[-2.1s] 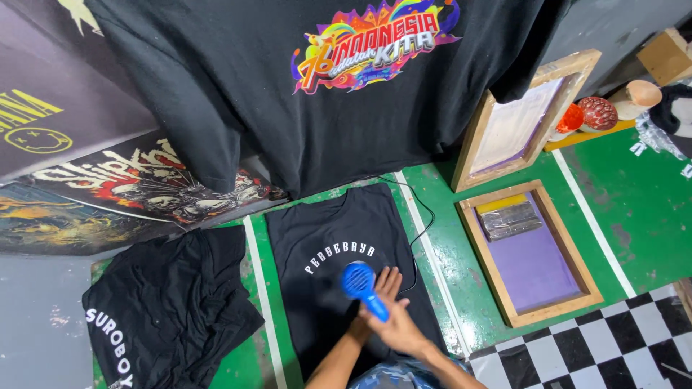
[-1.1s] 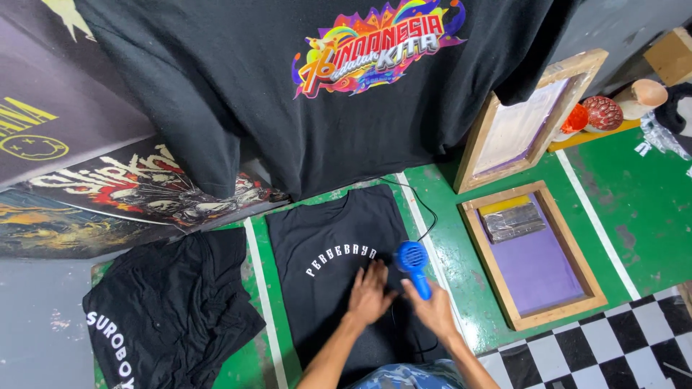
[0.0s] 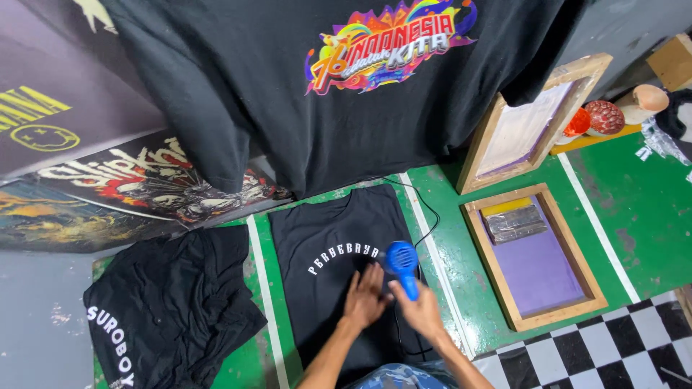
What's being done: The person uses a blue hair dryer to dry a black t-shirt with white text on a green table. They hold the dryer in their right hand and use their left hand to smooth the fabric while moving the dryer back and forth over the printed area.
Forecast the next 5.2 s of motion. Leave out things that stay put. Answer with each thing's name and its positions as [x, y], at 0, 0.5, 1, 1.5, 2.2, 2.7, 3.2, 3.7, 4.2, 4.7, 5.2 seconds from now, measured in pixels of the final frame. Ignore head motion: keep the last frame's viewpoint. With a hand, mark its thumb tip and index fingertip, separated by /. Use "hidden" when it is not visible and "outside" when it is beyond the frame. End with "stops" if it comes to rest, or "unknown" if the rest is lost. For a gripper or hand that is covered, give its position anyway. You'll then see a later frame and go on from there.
blue hair dryer: [402, 264] [391, 266] [425, 262] [327, 292] [424, 267] [326, 308] [454, 259] [333, 302] [359, 278] [397, 246] [343, 283]
left hand: [388, 296]/[379, 272] [362, 277]/[351, 252] [355, 269]/[339, 247] [379, 306]/[374, 280] [341, 269]/[330, 247] [379, 305]/[372, 281] [340, 275]/[333, 253] [360, 281]/[351, 258] [366, 283]/[358, 259] [358, 267]/[348, 248] [385, 294]/[378, 275]
right hand: [395, 287]/[401, 299] [383, 292]/[385, 298] [413, 284]/[420, 301] [336, 314]/[339, 311] [407, 288]/[414, 304] [322, 333]/[335, 338] [437, 281]/[438, 293] [340, 328]/[356, 329] [357, 306]/[370, 310] [385, 269]/[395, 282] [349, 307]/[355, 304]

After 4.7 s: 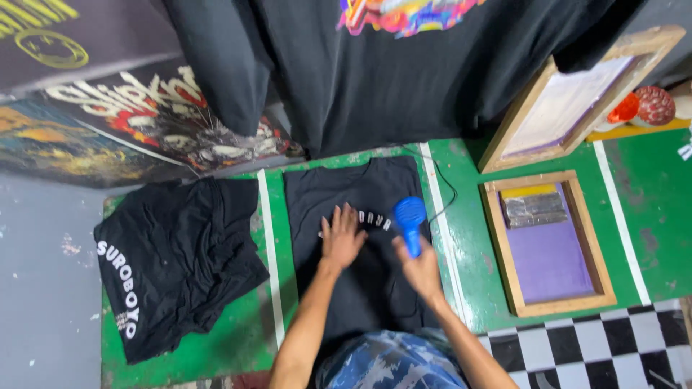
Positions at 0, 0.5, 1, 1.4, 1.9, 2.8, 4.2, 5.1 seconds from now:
blue hair dryer: [410, 219] [350, 250] [433, 218] [321, 281] [450, 217] [393, 222] [321, 263] [428, 223]
left hand: [365, 237]/[357, 217] [389, 267]/[384, 247] [355, 232]/[343, 211] [391, 275]/[387, 248] [338, 229]/[331, 209] [354, 247]/[352, 225] [366, 269]/[357, 245] [336, 234]/[320, 213]
right hand: [394, 241]/[402, 255] [353, 274]/[359, 272] [413, 237]/[420, 252] [333, 288]/[347, 291] [430, 234]/[433, 250] [383, 245]/[390, 252] [324, 289]/[334, 291] [413, 241]/[417, 252]

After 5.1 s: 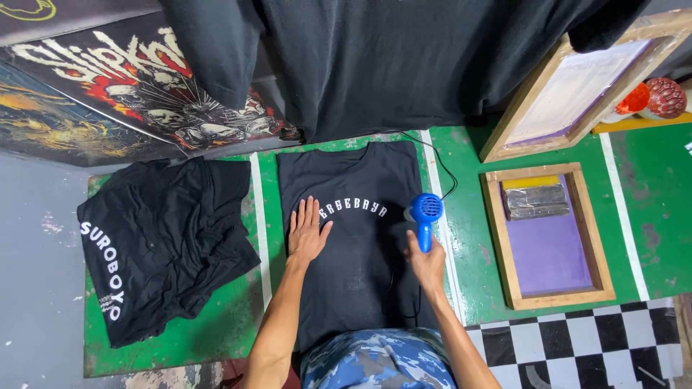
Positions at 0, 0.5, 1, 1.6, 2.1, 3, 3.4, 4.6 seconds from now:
blue hair dryer: [425, 215] [319, 228] [349, 217] [403, 206] [304, 256] [308, 254] [391, 208] [433, 204]
left hand: [331, 223]/[316, 202] [343, 249]/[337, 227] [348, 248]/[341, 226] [345, 238]/[331, 215] [361, 263]/[353, 235] [366, 267]/[352, 238] [335, 236]/[323, 214] [330, 231]/[320, 209]
right hand: [409, 233]/[412, 244] [323, 252]/[330, 252] [341, 243]/[348, 245] [386, 225]/[393, 238] [326, 270]/[325, 264] [316, 273]/[324, 274] [377, 229]/[383, 239] [413, 222]/[421, 237]

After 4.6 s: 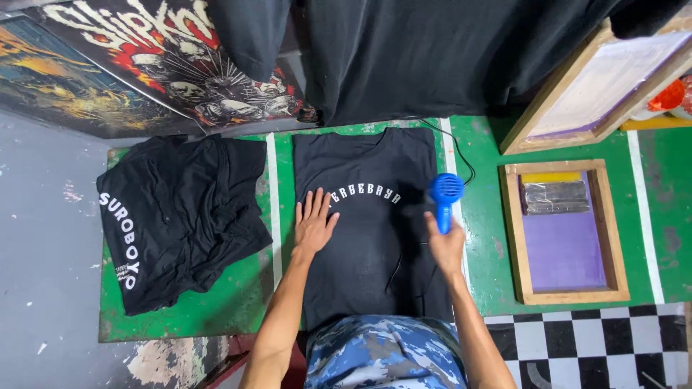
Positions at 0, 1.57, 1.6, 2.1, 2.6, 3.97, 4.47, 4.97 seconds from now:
blue hair dryer: [446, 194] [342, 241] [345, 239] [464, 203] [357, 233] [459, 203] [366, 230] [440, 207]
left hand: [339, 217]/[330, 195] [397, 250]/[399, 223] [395, 248]/[396, 221] [357, 205]/[352, 182] [403, 254]/[406, 228] [367, 207]/[362, 184] [384, 254]/[398, 211] [391, 223]/[389, 199]
right hand: [425, 211]/[432, 227] [340, 265]/[355, 272] [342, 262]/[357, 270] [444, 220]/[448, 237] [362, 257]/[361, 247] [437, 220]/[440, 234] [366, 254]/[373, 260] [424, 225]/[429, 237]

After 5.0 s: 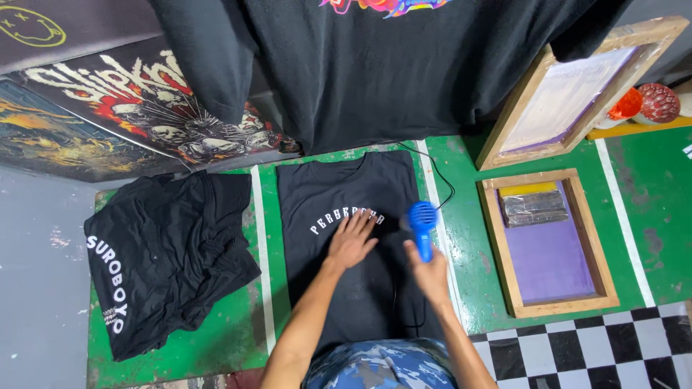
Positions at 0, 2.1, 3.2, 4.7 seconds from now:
blue hair dryer: [422, 224] [401, 232] [386, 238] [428, 221]
left hand: [379, 242]/[375, 218] [371, 244]/[367, 217] [364, 248]/[362, 226] [355, 239]/[347, 215]
right hand: [407, 242]/[413, 255] [390, 252]/[397, 263] [377, 259]/[386, 268] [408, 241]/[413, 252]

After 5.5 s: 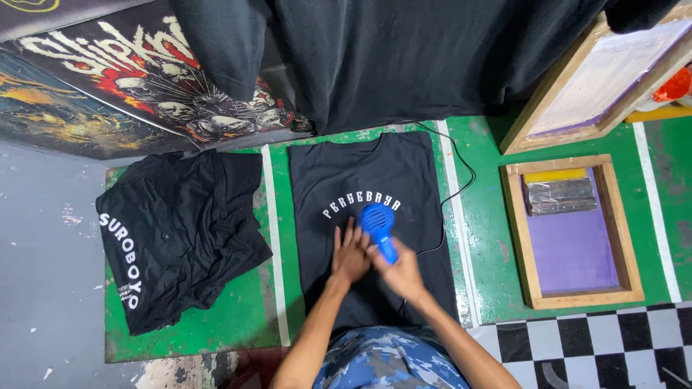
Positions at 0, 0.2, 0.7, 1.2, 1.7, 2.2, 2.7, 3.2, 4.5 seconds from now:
blue hair dryer: [378, 226] [451, 203] [412, 216] [334, 257] [486, 200] [421, 206] [316, 245] [335, 234] [343, 240]
left hand: [374, 254]/[369, 236] [359, 224]/[353, 200] [371, 238]/[356, 213] [382, 260]/[370, 234] [364, 236]/[354, 212] [359, 223]/[343, 201] [379, 253]/[364, 225] [378, 258]/[368, 230] [381, 258]/[373, 233]
right hand: [369, 252]/[375, 256] [431, 222]/[434, 235] [395, 238]/[402, 247] [340, 283]/[343, 282] [461, 217]/[462, 229] [405, 226]/[411, 236] [326, 261]/[337, 262] [331, 260]/[338, 257] [342, 262]/[351, 263]

